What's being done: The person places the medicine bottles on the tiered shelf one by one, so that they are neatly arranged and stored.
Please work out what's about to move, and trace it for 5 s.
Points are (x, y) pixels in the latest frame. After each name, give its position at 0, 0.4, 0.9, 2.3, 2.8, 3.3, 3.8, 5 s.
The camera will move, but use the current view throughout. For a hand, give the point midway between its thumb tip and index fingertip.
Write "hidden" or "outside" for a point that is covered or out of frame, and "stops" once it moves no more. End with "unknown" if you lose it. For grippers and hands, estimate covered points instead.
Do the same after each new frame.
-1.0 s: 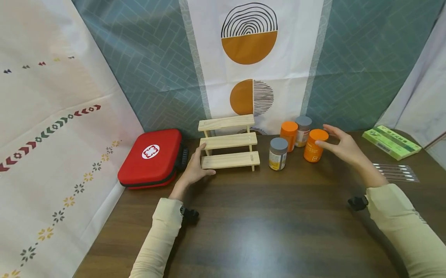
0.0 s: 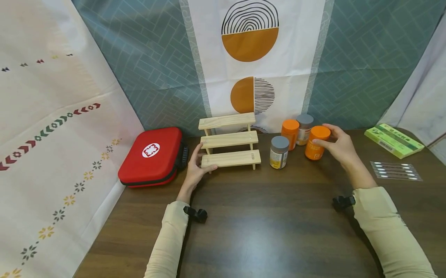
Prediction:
orange medicine bottle: (317, 144) (318, 139) (315, 130) (256, 106) (234, 103) (217, 106) (214, 108) (213, 109)
right hand: (317, 131) (319, 126) (316, 116) (254, 91) (229, 88) (211, 92) (210, 97) (209, 101)

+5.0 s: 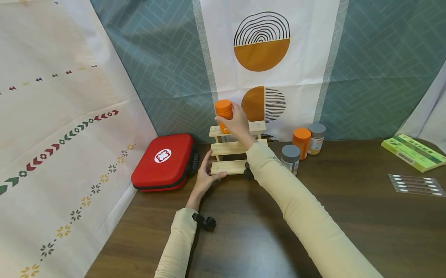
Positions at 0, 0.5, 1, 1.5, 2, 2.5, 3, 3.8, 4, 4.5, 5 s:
right hand: (220, 109) (231, 110) (241, 118) (267, 128) (285, 137) (289, 142) (286, 148) (286, 151) (285, 152) (285, 152) (286, 145)

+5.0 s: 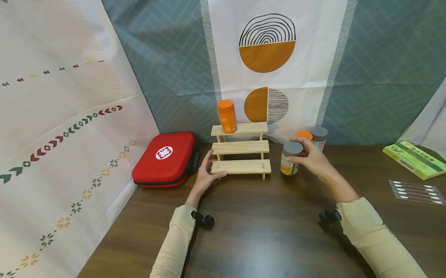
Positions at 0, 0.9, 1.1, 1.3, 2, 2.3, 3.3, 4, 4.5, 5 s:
gray-capped bottle with yellow label: (291, 158) (278, 130) (271, 121) (265, 119) (251, 115) stops
right hand: (287, 147) (273, 117) (268, 108) (262, 106) (247, 103) (246, 102) (245, 102) (247, 103) (255, 108) (271, 118)

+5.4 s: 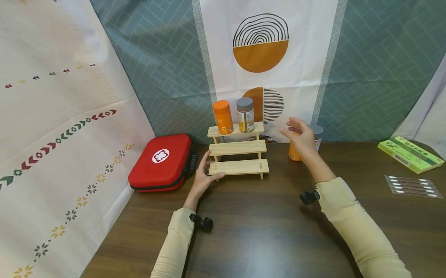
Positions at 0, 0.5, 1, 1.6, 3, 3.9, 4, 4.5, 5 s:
gray-capped bottle with white and orange label: (316, 138) (316, 138) (316, 138) (316, 138) (314, 141) (316, 141) (317, 140) (326, 133) (329, 125)
right hand: (284, 123) (295, 126) (311, 123) (319, 125) (314, 131) (319, 131) (321, 130) (332, 124) (336, 116)

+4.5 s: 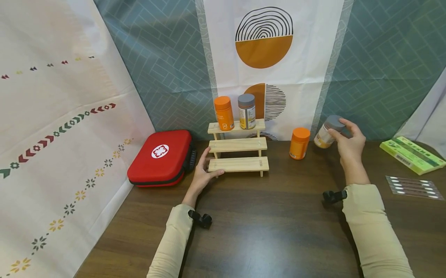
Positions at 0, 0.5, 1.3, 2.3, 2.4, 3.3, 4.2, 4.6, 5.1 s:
gray-capped bottle with white and orange label: (328, 132) (332, 124) (324, 118) (272, 127) (267, 128) (236, 132) (227, 133) stops
right hand: (334, 123) (339, 114) (331, 110) (277, 118) (270, 120) (237, 125) (225, 125) (223, 124) (230, 123)

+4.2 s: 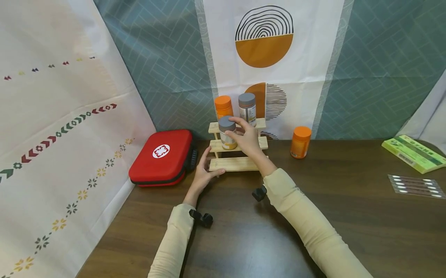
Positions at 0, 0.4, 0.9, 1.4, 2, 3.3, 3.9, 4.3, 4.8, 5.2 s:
orange medicine bottle: (300, 142) (300, 142) (300, 142) (300, 142) (300, 142) (298, 143) (299, 142) (296, 138) (289, 131) (270, 133)
right hand: (225, 125) (224, 124) (230, 122) (257, 125) (292, 119) (299, 131) (301, 129) (300, 125) (296, 118) (277, 116)

